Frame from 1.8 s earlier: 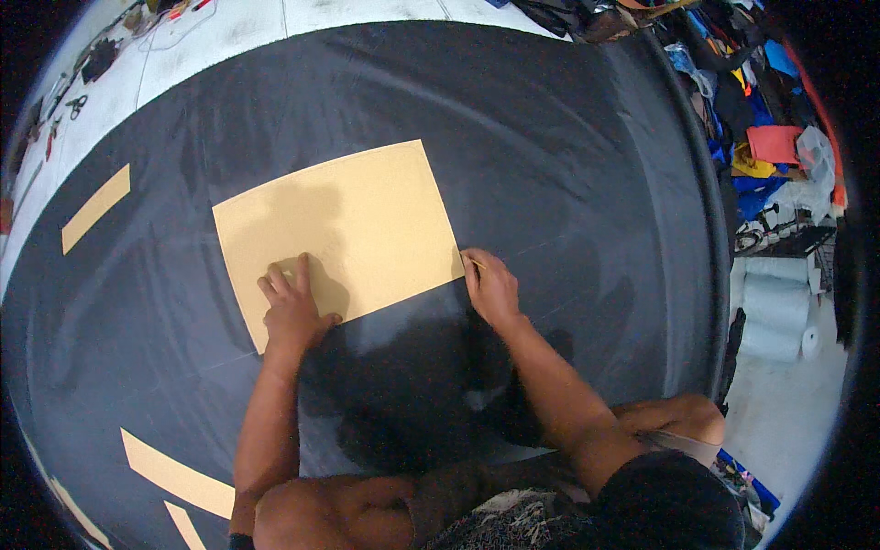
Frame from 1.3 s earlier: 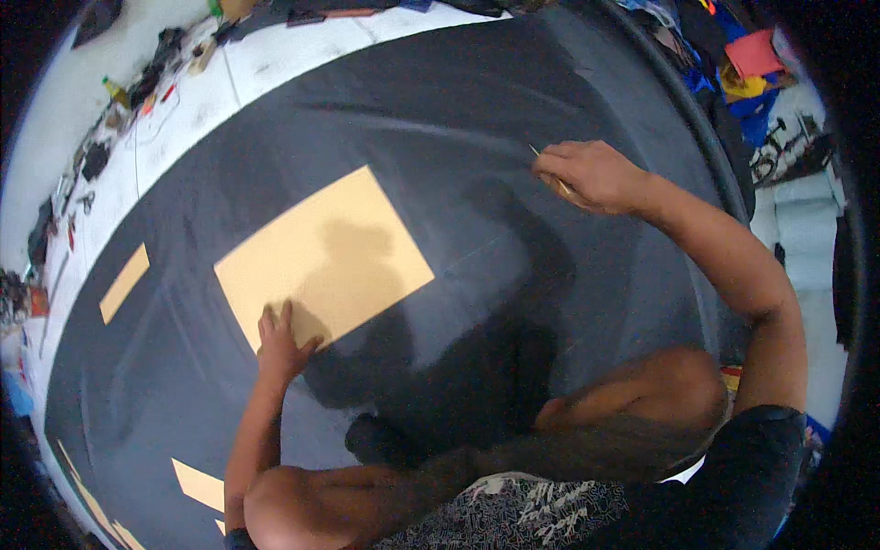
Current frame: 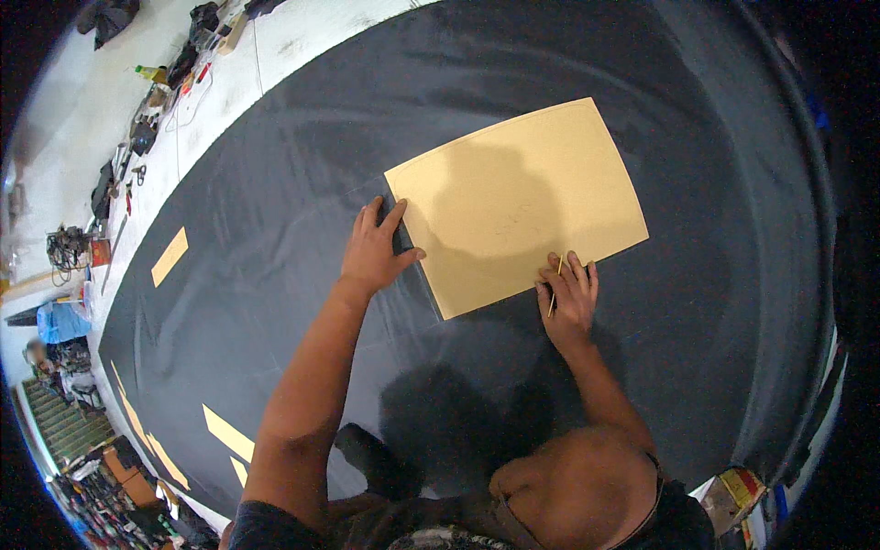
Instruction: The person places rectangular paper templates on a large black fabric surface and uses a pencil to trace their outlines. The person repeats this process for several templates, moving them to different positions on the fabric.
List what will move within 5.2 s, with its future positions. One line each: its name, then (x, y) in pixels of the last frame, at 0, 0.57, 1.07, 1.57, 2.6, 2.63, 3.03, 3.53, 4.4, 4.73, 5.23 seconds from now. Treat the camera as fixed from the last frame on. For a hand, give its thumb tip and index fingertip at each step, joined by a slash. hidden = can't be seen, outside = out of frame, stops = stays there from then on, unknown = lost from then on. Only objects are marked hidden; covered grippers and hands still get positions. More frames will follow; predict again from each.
left hand: (420, 255)/(401, 200) (422, 258)/(395, 199) (420, 258)/(394, 195) (423, 259)/(397, 195) (415, 254)/(394, 193) (415, 254)/(394, 193) (405, 258)/(384, 193) (405, 258)/(385, 194) (421, 258)/(396, 194) stops

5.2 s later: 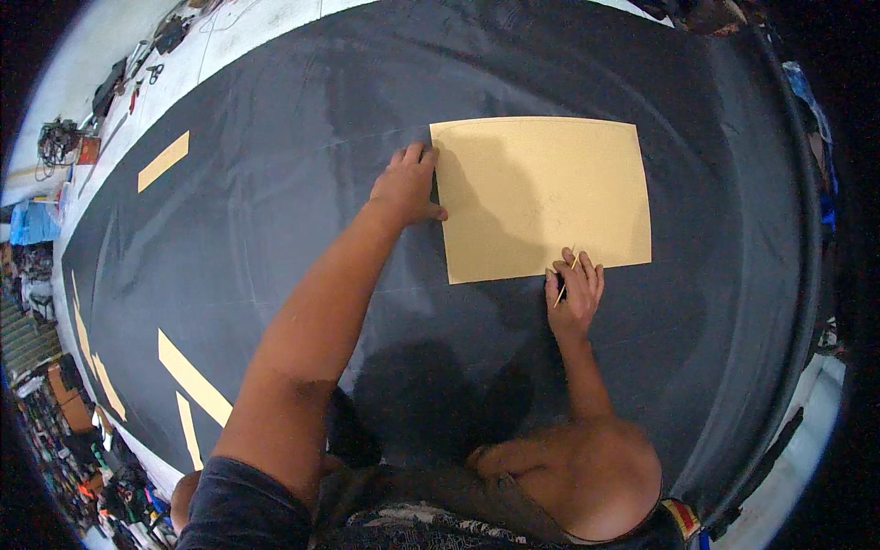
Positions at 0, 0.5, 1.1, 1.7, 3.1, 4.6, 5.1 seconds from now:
yellow pencil: (565, 279) (561, 277) (590, 231) (456, 118) (533, 119) (625, 124) (646, 131)
left hand: (440, 216)/(434, 149) (436, 212)/(463, 157) (485, 216)/(482, 151) (488, 218)/(480, 151) (482, 210)/(499, 139) (535, 198)/(536, 137) (528, 185)/(559, 144)
right hand: (552, 274)/(558, 264) (547, 278)/(555, 265) (576, 249)/(576, 234) (451, 114)/(449, 115) (532, 118)/(530, 115) (623, 124)/(621, 123) (645, 129)/(642, 130)

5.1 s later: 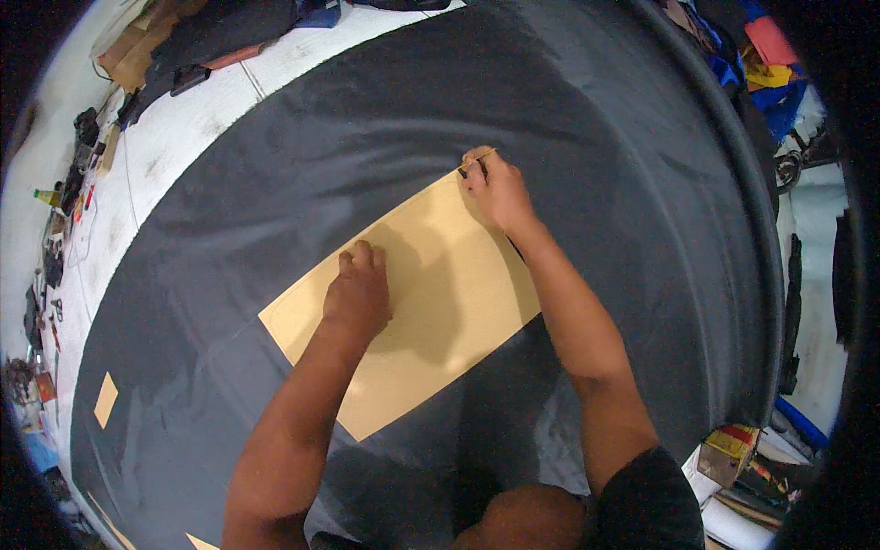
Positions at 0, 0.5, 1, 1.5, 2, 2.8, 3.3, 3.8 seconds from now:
large tan rectangular paper template: (406, 300) (406, 300) (406, 300) (406, 300) (406, 300) (406, 300) (385, 313) (215, 305)
yellow pencil: (476, 159) (469, 166) (481, 195) (516, 239) (545, 286) (566, 305) (499, 389) (485, 354)
left hand: (379, 306)/(388, 243) (375, 297)/(406, 234) (379, 311)/(405, 232) (372, 299)/(404, 235) (371, 311)/(404, 233) (367, 313)/(399, 233) (389, 424)/(378, 387) (238, 381)/(215, 365)
right hand: (473, 160)/(471, 160) (468, 167)/(468, 162) (482, 200)/(480, 192) (516, 246)/(514, 236) (544, 294)/(542, 282) (560, 309)/(559, 297) (489, 396)/(485, 383) (475, 363)/(469, 354)

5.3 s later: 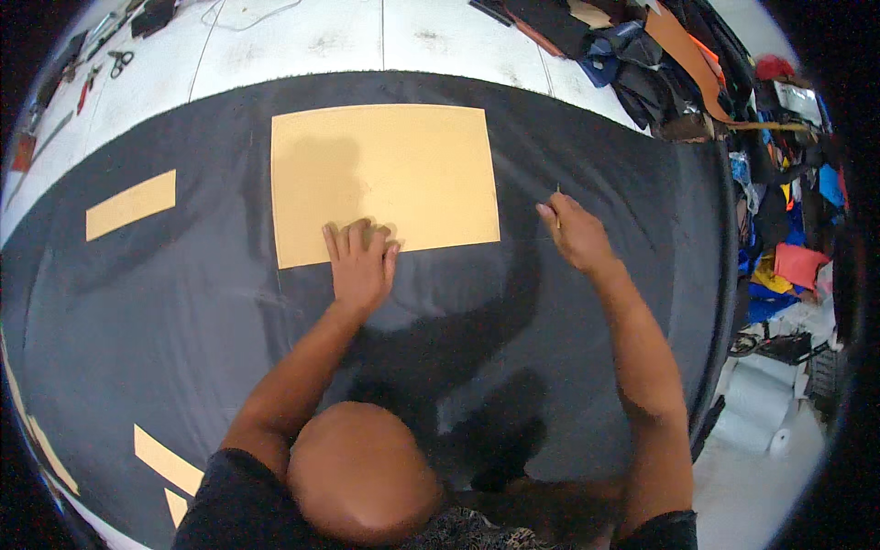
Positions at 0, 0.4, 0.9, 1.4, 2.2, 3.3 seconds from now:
yellow pencil: (558, 194) (549, 210) (539, 214) stops
left hand: (395, 251)/(385, 225) (388, 237)/(375, 208) (382, 237)/(370, 209) (371, 239)/(352, 210) stops
right hand: (544, 211)/(555, 211) (513, 222)/(535, 206) (498, 226)/(528, 212) (497, 226)/(531, 205) (508, 224)/(537, 205) (507, 226)/(536, 207)

